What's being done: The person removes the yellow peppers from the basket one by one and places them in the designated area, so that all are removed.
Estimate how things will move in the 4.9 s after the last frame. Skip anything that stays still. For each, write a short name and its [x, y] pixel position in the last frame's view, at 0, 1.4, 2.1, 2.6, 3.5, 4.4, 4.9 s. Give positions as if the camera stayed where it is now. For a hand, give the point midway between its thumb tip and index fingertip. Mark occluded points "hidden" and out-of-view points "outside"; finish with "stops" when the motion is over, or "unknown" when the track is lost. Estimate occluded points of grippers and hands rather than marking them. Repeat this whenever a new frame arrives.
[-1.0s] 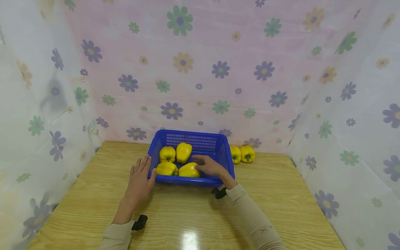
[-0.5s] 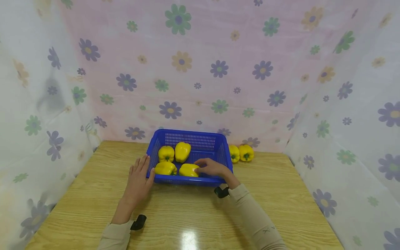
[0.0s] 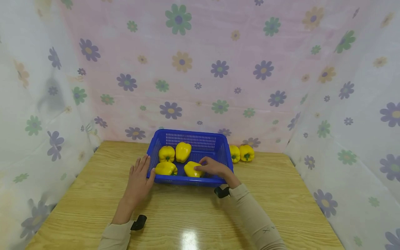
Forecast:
yellow bell pepper: [194, 170] [198, 164] [201, 163] [208, 165] [240, 168] [258, 177] [260, 172]
right hand: [200, 167] [202, 157] [205, 155] [213, 158] [249, 162] [266, 170] [268, 166]

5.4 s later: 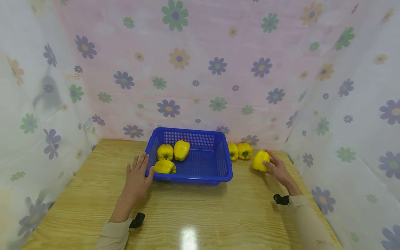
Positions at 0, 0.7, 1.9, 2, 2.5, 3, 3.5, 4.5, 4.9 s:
yellow bell pepper: [261, 161] [262, 155] [261, 152] stops
right hand: [268, 156] [267, 150] [270, 148] [270, 148] [269, 147] [274, 142] [261, 138] [206, 165] [188, 163]

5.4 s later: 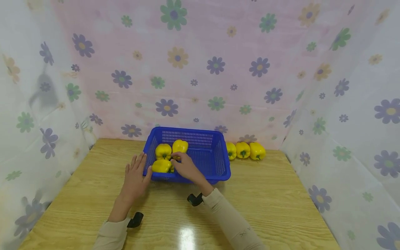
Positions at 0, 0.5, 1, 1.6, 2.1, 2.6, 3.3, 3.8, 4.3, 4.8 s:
yellow bell pepper: [162, 166] [162, 166] [163, 166] [175, 164] [186, 165] [189, 165] [189, 162] [188, 162] [187, 161] [187, 154]
right hand: [174, 158] [168, 162] [169, 163] [178, 162] [187, 163] [189, 159] [190, 156] [190, 155] [189, 155] [191, 148]

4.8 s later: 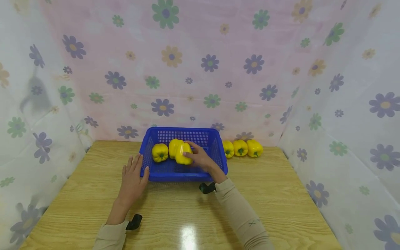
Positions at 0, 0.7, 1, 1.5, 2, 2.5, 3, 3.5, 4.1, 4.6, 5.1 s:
yellow bell pepper: [184, 154] [187, 155] [191, 158] [195, 159] [201, 164] [210, 168] [227, 167] [237, 168] [239, 174] [235, 174] [233, 171]
right hand: [187, 147] [191, 148] [193, 152] [199, 153] [207, 157] [217, 161] [235, 161] [245, 162] [247, 167] [241, 167] [238, 165]

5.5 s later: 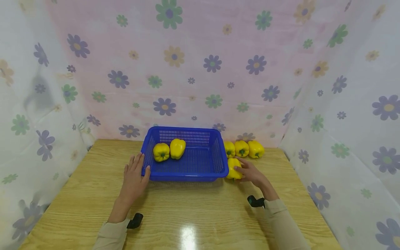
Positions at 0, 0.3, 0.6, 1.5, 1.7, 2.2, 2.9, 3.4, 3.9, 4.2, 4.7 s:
right hand: [238, 163] [238, 161] [237, 160] [237, 158] [238, 158] [238, 158] [241, 152] [230, 147] [209, 140] [194, 145] [188, 147]

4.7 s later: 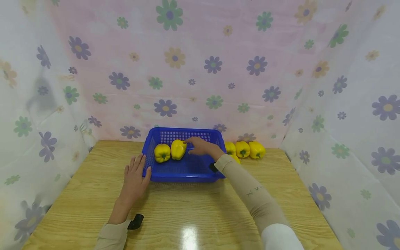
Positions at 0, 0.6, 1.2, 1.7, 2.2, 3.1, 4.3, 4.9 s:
yellow bell pepper: [178, 150] [178, 150] [180, 156] [186, 164] [192, 170] [195, 163] [198, 145] [200, 150]
right hand: [189, 148] [184, 147] [183, 151] [186, 157] [194, 169] [192, 157] [200, 138] [204, 142]

